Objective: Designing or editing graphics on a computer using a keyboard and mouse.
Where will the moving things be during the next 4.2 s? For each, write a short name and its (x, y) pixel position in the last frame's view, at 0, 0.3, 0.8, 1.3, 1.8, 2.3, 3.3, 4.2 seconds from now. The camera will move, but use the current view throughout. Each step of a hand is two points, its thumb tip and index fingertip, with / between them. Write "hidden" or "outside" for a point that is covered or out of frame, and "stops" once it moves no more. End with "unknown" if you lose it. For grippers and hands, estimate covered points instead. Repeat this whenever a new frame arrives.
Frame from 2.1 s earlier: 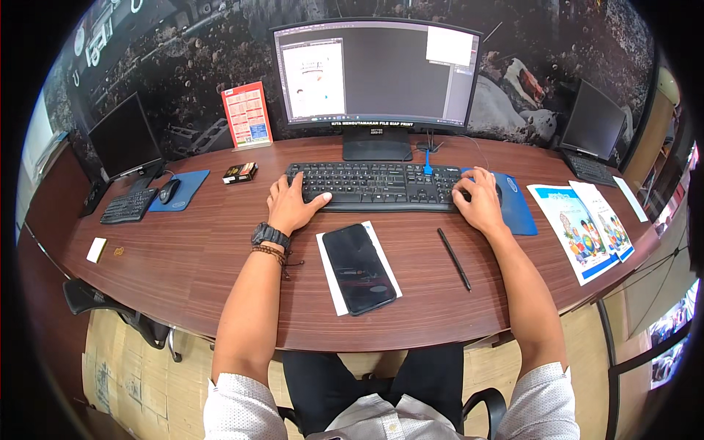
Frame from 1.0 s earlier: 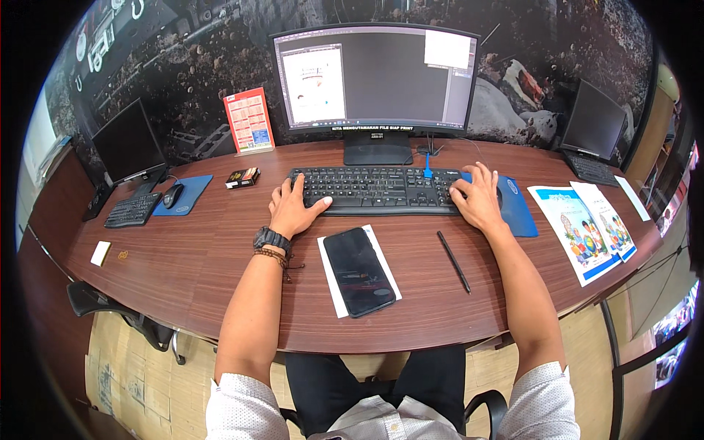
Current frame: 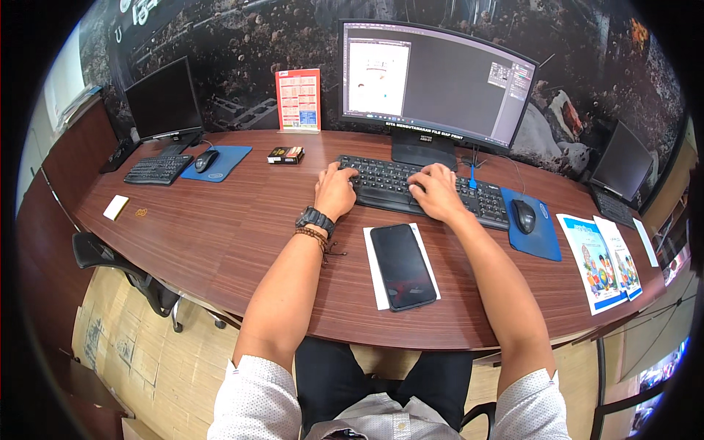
left hand: (350, 184)/(356, 173) (349, 185)/(354, 173) (348, 185)/(353, 176) (355, 182)/(348, 167) (356, 184)/(345, 167) (357, 182)/(344, 165) (364, 186)/(342, 164) (369, 186)/(355, 170)
right hand: (413, 188)/(412, 183) (401, 181)/(402, 173) (453, 187)/(452, 178) (517, 202)/(515, 197) (501, 212)/(496, 209) (490, 214)/(488, 207) (481, 205)/(482, 196) (464, 193)/(462, 188)

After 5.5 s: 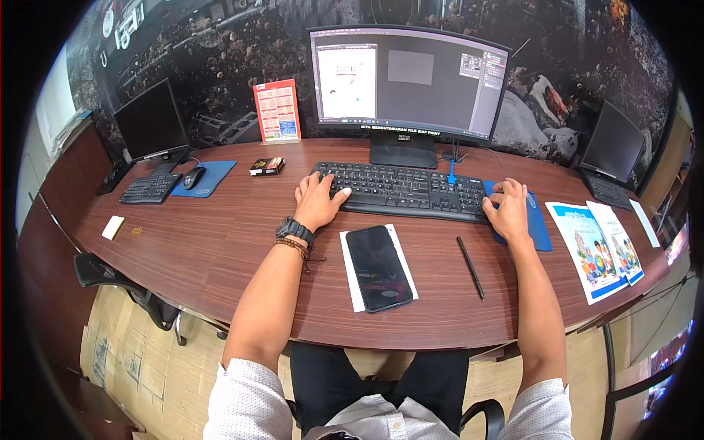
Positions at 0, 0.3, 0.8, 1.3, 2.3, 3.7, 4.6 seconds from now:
left hand: (347, 192)/(330, 176) (349, 192)/(331, 177) (351, 193)/(328, 185) (323, 191)/(323, 185) (328, 191)/(334, 181) (339, 188)/(322, 169) (345, 188)/(321, 169)
right hand: (487, 200)/(491, 203) (502, 195)/(509, 187) (499, 202)/(504, 189) (498, 204)/(502, 191) (375, 191)/(383, 181) (472, 207)/(468, 203) (474, 196)/(478, 192)

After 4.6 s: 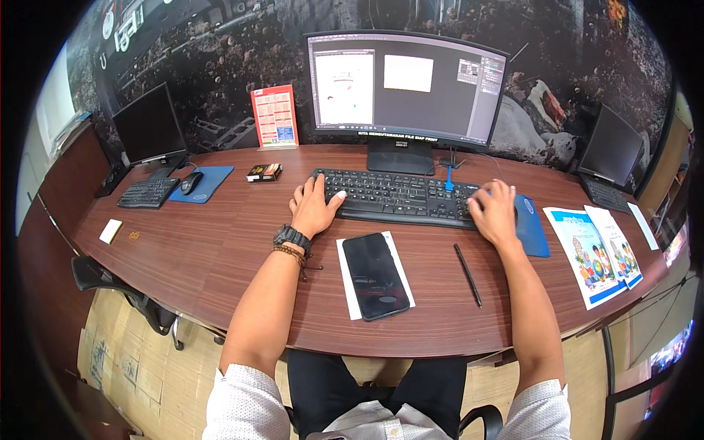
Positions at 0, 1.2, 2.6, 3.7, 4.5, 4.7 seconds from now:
black wired computer mouse: (514, 214) (498, 207) (510, 212) stops
left hand: (342, 195)/(318, 176) (335, 197)/(324, 191) (324, 199)/(332, 189) (337, 196)/(322, 177) stops
right hand: (471, 204)/(475, 199) (493, 209)/(496, 198) (381, 197)/(383, 188) (484, 210)/(480, 202) (474, 208)/(474, 201) (473, 210)/(473, 205)

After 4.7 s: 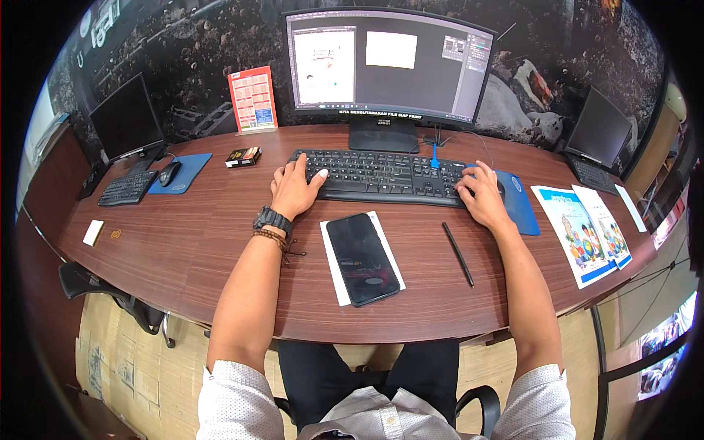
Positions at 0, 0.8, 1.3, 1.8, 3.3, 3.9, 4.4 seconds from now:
left hand: (324, 175)/(301, 156) (327, 177)/(301, 158) (329, 179)/(306, 163) (344, 146)/(335, 129) unknown
right hand: (461, 188)/(460, 183) (477, 178)/(480, 180) (486, 182)/(496, 171) (480, 182)/(490, 171) (475, 181)/(484, 171) (483, 185)/(489, 172) (485, 190)/(488, 177)

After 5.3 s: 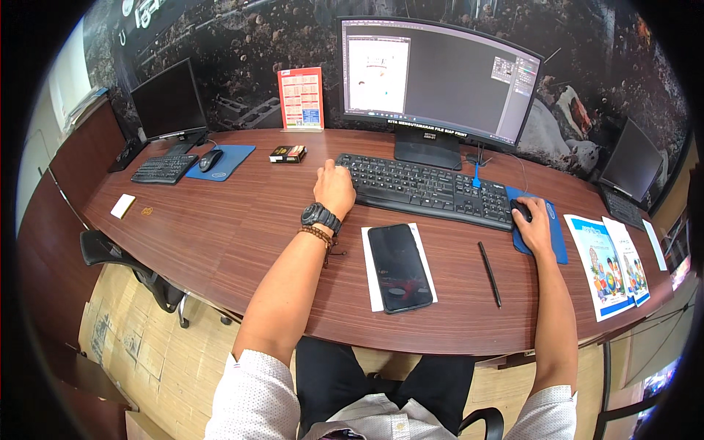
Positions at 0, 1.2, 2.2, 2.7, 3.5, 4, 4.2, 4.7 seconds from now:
left hand: (346, 184)/(347, 179) (351, 178)/(353, 167) (359, 180)/(348, 167) (360, 181)/(348, 168) (371, 186)/(357, 171) (367, 180)/(361, 177) (365, 176)/(357, 177) (349, 184)/(354, 174)
right hand: (517, 212)/(521, 200) (517, 213)/(520, 202) (512, 211)/(518, 199) (510, 213)/(519, 198) (516, 212)/(519, 201) (517, 212)/(521, 201) (519, 211)/(522, 201) (469, 195)/(468, 186)

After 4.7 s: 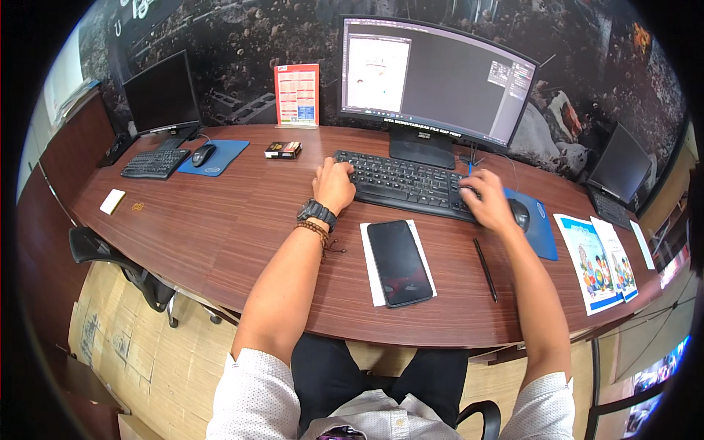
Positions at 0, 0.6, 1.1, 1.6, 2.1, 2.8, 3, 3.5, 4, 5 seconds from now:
left hand: (346, 181)/(351, 171) (355, 180)/(352, 168) (365, 178)/(348, 162) (363, 181)/(346, 164) (367, 180)/(346, 158) (368, 182)/(343, 158) unknown
right hand: (465, 194)/(464, 185) (443, 184)/(442, 175) (512, 201)/(512, 192) (493, 213)/(488, 209) (492, 209)/(490, 202) (482, 204)/(482, 198) (490, 201)/(492, 195) (503, 204)/(506, 208) (515, 203)/(519, 196) (511, 207)/(515, 199)

